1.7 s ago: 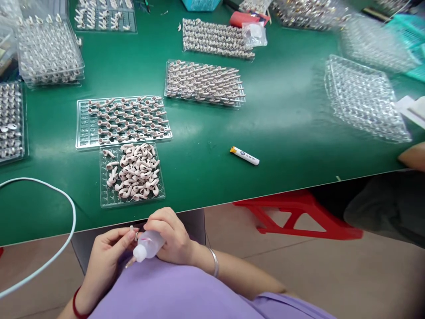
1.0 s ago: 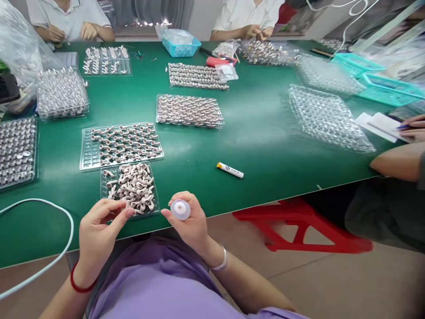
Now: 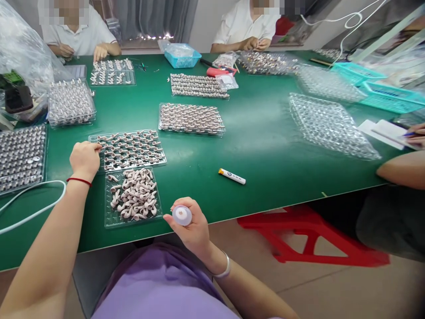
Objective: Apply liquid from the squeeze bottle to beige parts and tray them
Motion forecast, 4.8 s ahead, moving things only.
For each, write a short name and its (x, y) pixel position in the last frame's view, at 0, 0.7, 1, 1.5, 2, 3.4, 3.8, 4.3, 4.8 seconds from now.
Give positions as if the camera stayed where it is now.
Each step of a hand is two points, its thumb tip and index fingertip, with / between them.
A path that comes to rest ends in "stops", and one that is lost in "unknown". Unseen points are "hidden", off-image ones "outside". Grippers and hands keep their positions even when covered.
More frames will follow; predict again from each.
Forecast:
translucent squeeze bottle: (182, 215) (181, 206) (187, 209) (178, 227) (164, 242) (164, 232) (160, 241) stops
beige earbud shell: (113, 178) (113, 178) (119, 177) (126, 214) (144, 251) (124, 233) stops
left hand: (101, 146)/(102, 149) (114, 184)/(113, 181) (118, 176)/(121, 178) (126, 217)/(126, 212) (145, 256)/(151, 259) (120, 243)/(123, 232) stops
right hand: (166, 215)/(175, 210) (167, 209)/(171, 196) (172, 210)/(176, 200) (162, 239)/(167, 218) (147, 259)/(152, 237) (159, 248)/(162, 224) (156, 254)/(154, 231) stops

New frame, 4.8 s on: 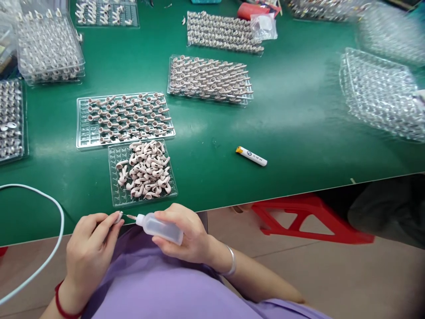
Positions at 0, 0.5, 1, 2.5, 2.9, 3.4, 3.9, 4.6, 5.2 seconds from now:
translucent squeeze bottle: (161, 229) (148, 246) (144, 245) (200, 195) (199, 190) (201, 189) (200, 189) (190, 197) (164, 228)
beige earbud shell: (120, 215) (133, 234) (134, 228) (134, 218) (85, 122) (92, 126) stops
beige earbud shell: (121, 164) (121, 164) (121, 164) (121, 164) (121, 164) (121, 164) (123, 162) (113, 184) (124, 217)
left hand: (117, 223)/(120, 212) (136, 237)/(139, 239) (138, 230)/(140, 233) (135, 218)/(135, 215) (77, 124)/(84, 123) (95, 131)/(99, 130) (116, 164)/(121, 162) (107, 189)/(110, 184) (119, 225)/(122, 216)
right hand: (157, 240)/(155, 217) (150, 238)/(141, 228) (148, 233)/(142, 231) (178, 201)/(189, 190) (179, 198)/(188, 187) (180, 197)/(189, 186) (180, 196)/(189, 186) (174, 210)/(182, 189) (158, 242)/(159, 218)

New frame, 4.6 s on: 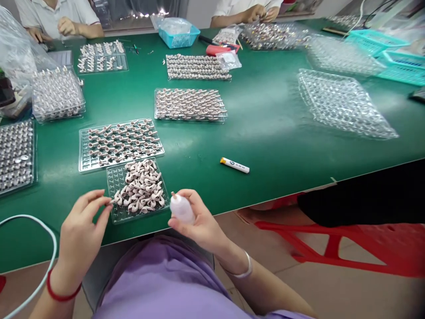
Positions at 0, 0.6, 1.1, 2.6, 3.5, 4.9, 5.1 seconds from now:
translucent squeeze bottle: (182, 209) (161, 239) (161, 241) (149, 261) (186, 230) (153, 259) (152, 258)
beige earbud shell: (113, 201) (125, 232) (124, 232) (136, 242) (136, 245) (142, 244) (140, 242)
left hand: (109, 206)/(112, 202) (121, 241)/(123, 232) (124, 239)/(125, 231) (141, 243)/(143, 249) (140, 253)/(139, 252) (144, 247)/(146, 251) (144, 244)/(145, 246)
right hand: (168, 222)/(175, 202) (157, 254)/(155, 230) (157, 253)/(154, 231) (148, 248)/(145, 246) (163, 237)/(175, 221) (152, 247)/(148, 246) (150, 247)/(147, 246)

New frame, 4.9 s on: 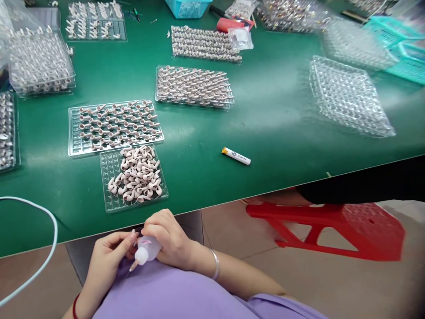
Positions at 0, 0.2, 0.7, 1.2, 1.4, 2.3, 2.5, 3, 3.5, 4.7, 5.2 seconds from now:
translucent squeeze bottle: (147, 249) (145, 247) (143, 248) (144, 248) (145, 248) (157, 250) (159, 242) (163, 224) (155, 228) (157, 233) (153, 232)
beige earbud shell: (135, 234) (134, 232) (135, 230) (135, 230) (135, 231) (134, 241) (132, 241) (123, 238) (131, 253) (141, 270) (141, 270)
left hand: (137, 236)/(139, 240) (137, 233)/(138, 235) (141, 232)/(138, 228) (138, 232)/(138, 229) (138, 233)/(138, 231) (134, 236)/(138, 235) (132, 235)/(137, 234) (123, 229)/(128, 230) (134, 241)/(137, 252) (151, 256)/(150, 274) (152, 255)/(149, 276)
right hand: (145, 237)/(142, 236) (144, 237)/(140, 235) (144, 236)/(141, 235) (145, 237)/(140, 234) (146, 237)/(141, 235) (144, 238)/(149, 235) (146, 244)/(149, 225) (157, 242)/(162, 214) (144, 247)/(149, 219) (152, 270)/(145, 234) (150, 267)/(142, 234)

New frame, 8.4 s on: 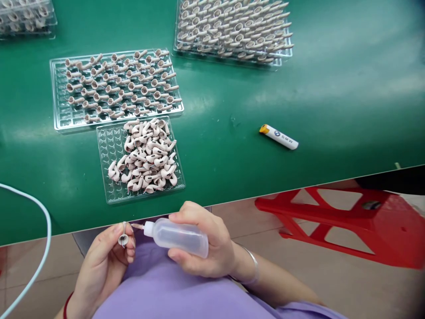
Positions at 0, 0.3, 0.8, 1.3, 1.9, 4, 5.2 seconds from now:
translucent squeeze bottle: (178, 237) (178, 237) (180, 237) (177, 236) (177, 236) (151, 253) (230, 171)
beige earbud shell: (124, 238) (123, 238) (123, 239) (123, 238) (123, 238) hidden (139, 232)
right hand: (172, 255)/(170, 221) (171, 253)/(170, 221) (173, 253)/(172, 221) (170, 252)/(169, 221) (169, 251)/(169, 221) (148, 236)/(145, 234) (259, 214)/(311, 204)

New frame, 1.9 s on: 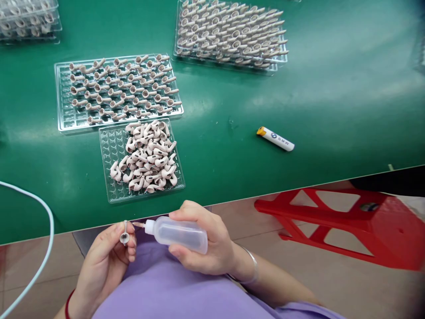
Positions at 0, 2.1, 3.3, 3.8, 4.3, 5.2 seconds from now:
translucent squeeze bottle: (178, 234) (152, 251) (228, 172) stops
beige earbud shell: (125, 237) hidden (140, 231) (141, 230) (142, 234) (142, 236)
right hand: (170, 249)/(169, 220) (149, 235)/(146, 232) (257, 212)/(305, 202) (141, 240)/(145, 224) (145, 240)/(147, 232) (147, 245)/(148, 234)

